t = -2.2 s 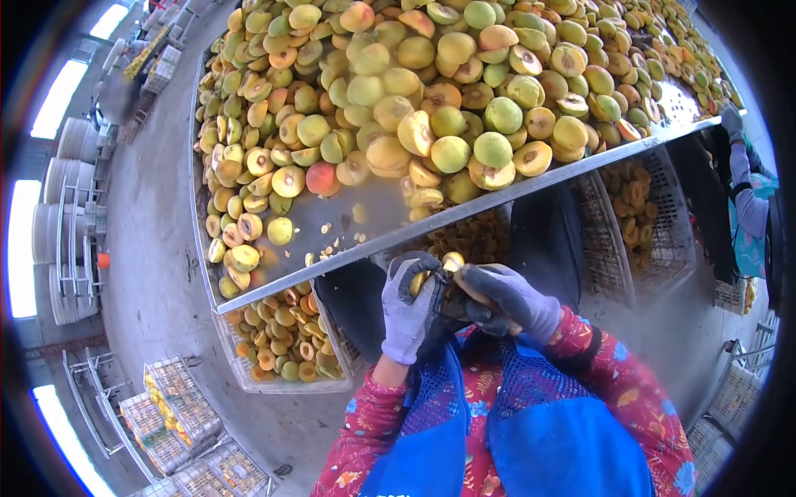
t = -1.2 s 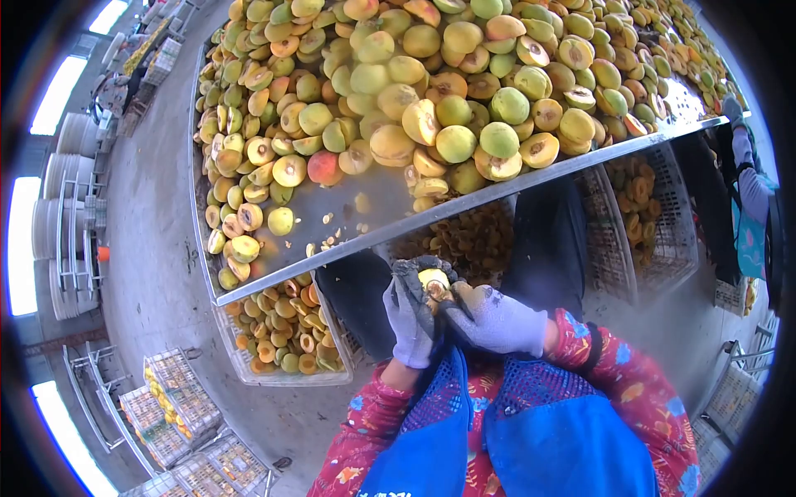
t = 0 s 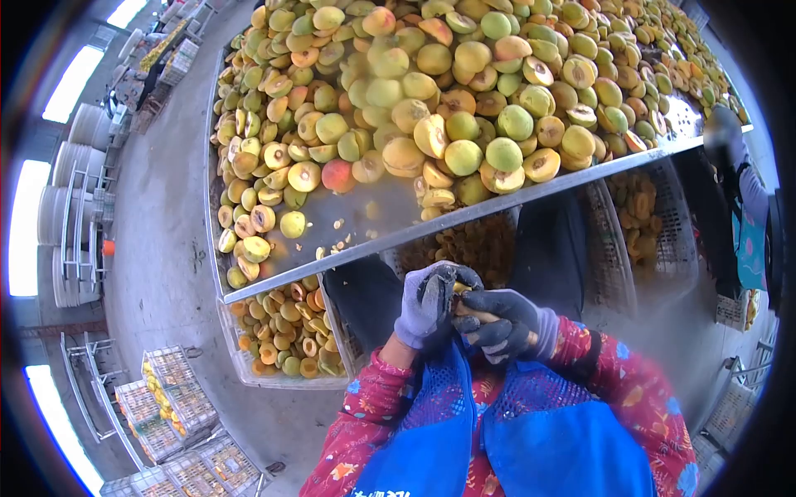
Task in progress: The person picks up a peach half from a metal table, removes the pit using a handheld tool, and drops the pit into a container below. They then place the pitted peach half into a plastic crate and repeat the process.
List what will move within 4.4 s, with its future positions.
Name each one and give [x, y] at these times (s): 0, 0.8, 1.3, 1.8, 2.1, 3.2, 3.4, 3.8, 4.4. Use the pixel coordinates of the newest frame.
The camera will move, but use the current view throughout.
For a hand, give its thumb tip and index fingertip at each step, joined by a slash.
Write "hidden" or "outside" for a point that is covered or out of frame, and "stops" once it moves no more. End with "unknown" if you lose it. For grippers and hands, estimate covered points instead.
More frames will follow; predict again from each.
wooden-handled pitting tool: [480, 316] [472, 269] [485, 258] [472, 277] [464, 287] [484, 312] [502, 286] [476, 277] [455, 266]
yellow peach half: [368, 166] [368, 166] [372, 177] [432, 254] [445, 275] [464, 279] [409, 288] hidden hidden
large orange-yellow peach half: [403, 157] [403, 157] [399, 163] [393, 208] [393, 208] [393, 208] [393, 208] [393, 208] [412, 251]
left hand: [453, 280]/[467, 279] [340, 196]/[319, 189] [379, 184]/[360, 179] [398, 249]/[426, 236] [435, 271]/[444, 254] [448, 270]/[458, 263] [394, 277]/[393, 266] [352, 251]/[320, 235] [400, 250]/[393, 226]
right hand: [470, 294]/[475, 323] [471, 259]/[471, 279] [491, 263]/[475, 268] [473, 285]/[479, 292] [464, 303]/[482, 291] [480, 287]/[480, 321] [504, 263]/[495, 299] [484, 262]/[468, 276] [460, 284]/[470, 277]

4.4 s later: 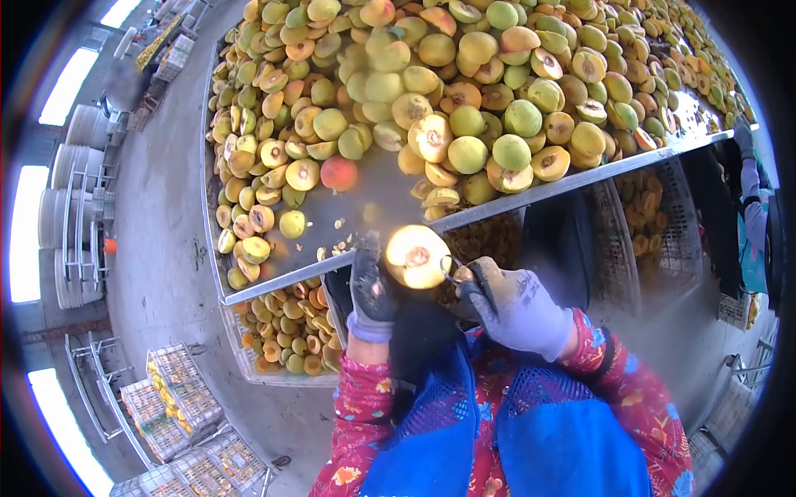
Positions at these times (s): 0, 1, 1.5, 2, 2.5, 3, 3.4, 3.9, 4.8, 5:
wooden-handled pitting tool: [461, 275] [486, 316] [478, 292] [464, 258] [506, 247] [457, 281] [459, 297] [464, 296] [484, 309] [490, 324]
large orange-yellow peach half: [417, 257] [463, 286] [388, 295] [349, 315] hidden hidden hidden hidden hidden hidden
large golden peach half: [429, 137] [429, 137] [429, 137] [429, 137] [431, 138] [409, 252] [431, 270] [435, 285] [464, 284] [460, 286]
left hand: [404, 255]/[396, 230] [454, 282]/[463, 263] [344, 286]/[365, 270] [337, 305]/[325, 294] [437, 143]/[406, 129] [391, 245]/[397, 234] [410, 271]/[415, 251] [459, 301]/[431, 269] [453, 285]/[454, 271] [460, 289]/[455, 270]
right hand: [467, 294]/[477, 286] [480, 294]/[489, 325] [481, 277]/[476, 309] [459, 285]/[472, 263] [503, 264]/[515, 255] [456, 307]/[474, 291] [458, 318]/[477, 307] [464, 316]/[482, 306] [478, 311]/[483, 339] [485, 309]/[485, 337]

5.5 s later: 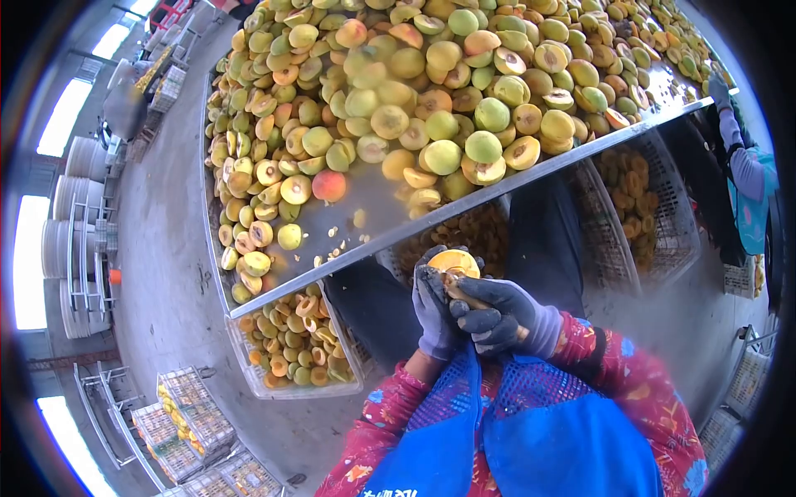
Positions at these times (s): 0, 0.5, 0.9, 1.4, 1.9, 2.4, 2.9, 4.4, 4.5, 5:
wooden-handled pitting tool: [468, 297] [469, 279] [505, 255] [479, 317] [461, 317] [465, 328] [477, 339] [480, 285] [480, 289] [472, 315]
green peach half: [442, 157] [442, 157] [429, 155] [455, 285] [441, 300] [446, 308] [458, 306] hidden hidden hidden
red-skinned peach half: [328, 186] [328, 186] [328, 186] [328, 186] [328, 186] [328, 186] [328, 186] [337, 203] [346, 219] [404, 255]
peach pit with flesh: hidden hidden hidden hidden hidden hidden [459, 324] [455, 270] [455, 271] [452, 300]
left hand: [428, 273]/[441, 254] [305, 288]/[280, 283] [435, 162]/[427, 143] [427, 305]/[447, 270] [446, 304]/[439, 279] [426, 316]/[442, 292] [446, 309]/[458, 293] [345, 211]/[326, 200] [330, 231]/[334, 214] [366, 271]/[393, 244]
right hand: [468, 278]/[464, 307] [472, 265]/[467, 292] [504, 262]/[502, 281] [476, 337]/[494, 320] [462, 336]/[476, 317] [460, 339]/[468, 343] [474, 325]/[475, 353] [483, 270]/[466, 274] [482, 272]/[466, 280] [472, 298]/[464, 314]

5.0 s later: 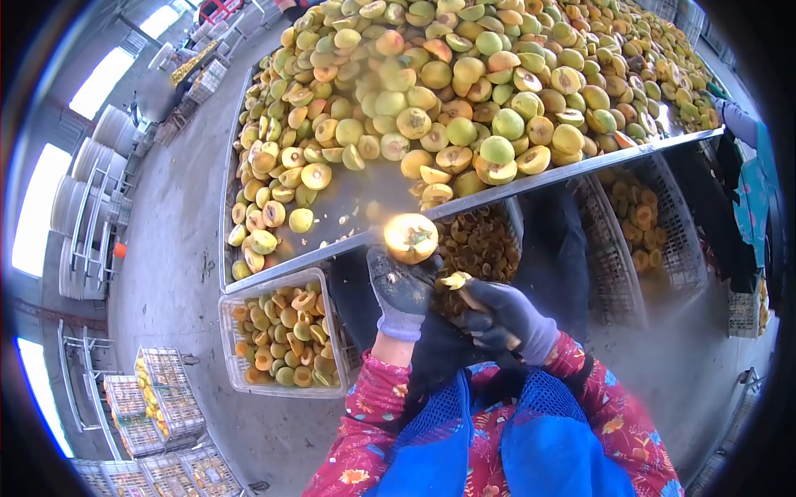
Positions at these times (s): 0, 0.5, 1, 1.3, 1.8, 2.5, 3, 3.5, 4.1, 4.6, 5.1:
wooden-handled pitting tool: [473, 299] [479, 264] [476, 257] [477, 261] [493, 254] [465, 304] [464, 313] [463, 318] [471, 330] [476, 298] [489, 286]
red-skinned peach half: [410, 237] [433, 260] [436, 290] [427, 301] [445, 300] [435, 303] [444, 309] [447, 316] [459, 299] [313, 322] [308, 368]
peach pit with flesh: [454, 281] [476, 246] [466, 250] [459, 254] hidden hidden hidden hidden hidden hidden hidden
left hand: [371, 243]/[401, 225] [410, 259]/[423, 246] [419, 291]/[425, 274] [415, 287]/[409, 270] [445, 296]/[448, 290] [411, 292]/[426, 284] [428, 298]/[439, 287] [426, 300]/[440, 295] [440, 305]/[440, 281] [306, 317]/[303, 315] [448, 173]/[426, 163]
right hand: [474, 282]/[465, 298] [462, 287]/[471, 256] [470, 267]/[477, 262] [472, 272]/[475, 257] [490, 263]/[499, 256] [468, 315]/[482, 305] [462, 332]/[478, 319] [461, 337]/[477, 320] [470, 306]/[464, 336] [486, 276]/[466, 301] [490, 268]/[472, 290]

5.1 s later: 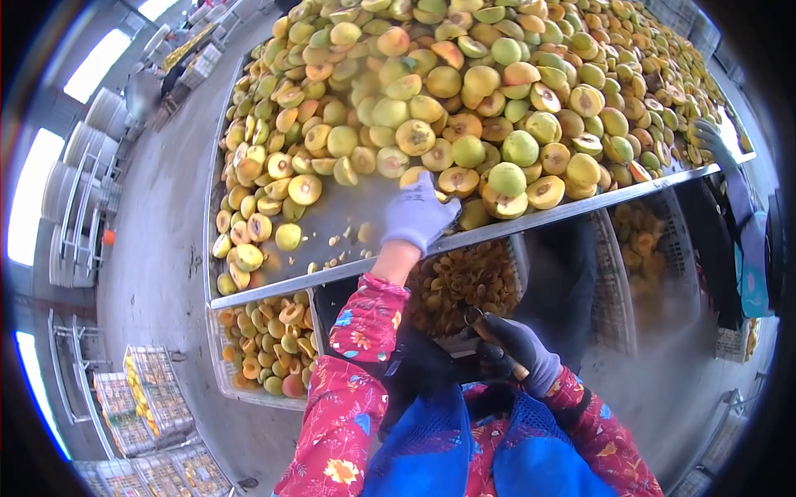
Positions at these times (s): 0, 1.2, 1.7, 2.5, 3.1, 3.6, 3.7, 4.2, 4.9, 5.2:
wooden-handled pitting tool: [488, 334] [462, 343] [472, 362] [496, 325] [470, 343] [461, 362] [460, 362] [464, 366] [475, 370] [472, 368]
blushed yellow peach half: [435, 199] [446, 326] [454, 326] hidden hidden hidden hidden hidden hidden hidden
yellow peach half: hidden [462, 199] [462, 199] [468, 184] [454, 337] [450, 357] [451, 357] [459, 356] [465, 347] [465, 339]
left hand: [451, 202]/[428, 187] [426, 318]/[442, 309] [427, 317]/[456, 306] [459, 200]/[450, 168] [448, 338]/[452, 297] [428, 334]/[450, 327] [427, 335]/[449, 328] [437, 337]/[452, 332] [465, 342]/[468, 328] [455, 328]/[465, 324]
right hand: [490, 316]/[470, 337] [463, 372]/[455, 356] [472, 336]/[460, 369] [495, 312]/[475, 327] [467, 365]/[484, 349] [455, 381]/[476, 369] [453, 382]/[476, 370] [459, 383]/[474, 381] [476, 349]/[473, 381] [473, 348]/[463, 377]

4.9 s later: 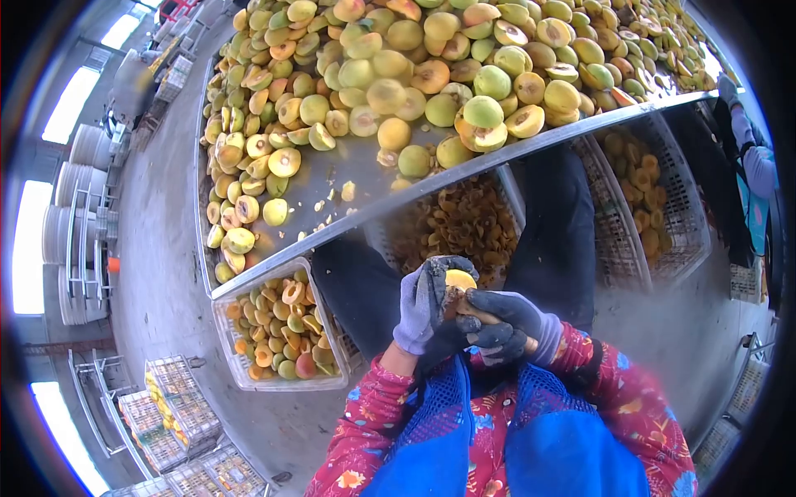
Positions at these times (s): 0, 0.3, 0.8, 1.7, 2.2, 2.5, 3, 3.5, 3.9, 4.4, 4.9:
wooden-handled pitting tool: [475, 312] [472, 311] [472, 303] [450, 259] [480, 242] [475, 237] [454, 280] [447, 291] [451, 295] [465, 307] [460, 260]
yellow peach half: [458, 285] [459, 279] [455, 271] [354, 297] hidden hidden hidden hidden hidden hidden hidden
small green peach half: [414, 162] [414, 162] [414, 162] [414, 162] [418, 154] [405, 191] [428, 267] [431, 281] [431, 278] [442, 276] hidden
left hand: [460, 283]/[462, 268] [448, 270]/[460, 266] [448, 267]/[454, 258] [346, 301]/[341, 277] [429, 156]/[409, 134] [378, 178]/[401, 171] [397, 253]/[416, 238] [402, 273]/[430, 253] [404, 268]/[435, 252] [435, 272]/[444, 259] [319, 227]/[295, 211]
right hand: [474, 289]/[474, 324] [470, 288]/[464, 322] [472, 280]/[466, 312] [448, 262]/[452, 282] [477, 248]/[477, 266] [476, 255]/[481, 253] [452, 303]/[475, 292] [445, 312]/[462, 300] [449, 285]/[458, 322] [462, 282]/[464, 316] [464, 251]/[445, 253]

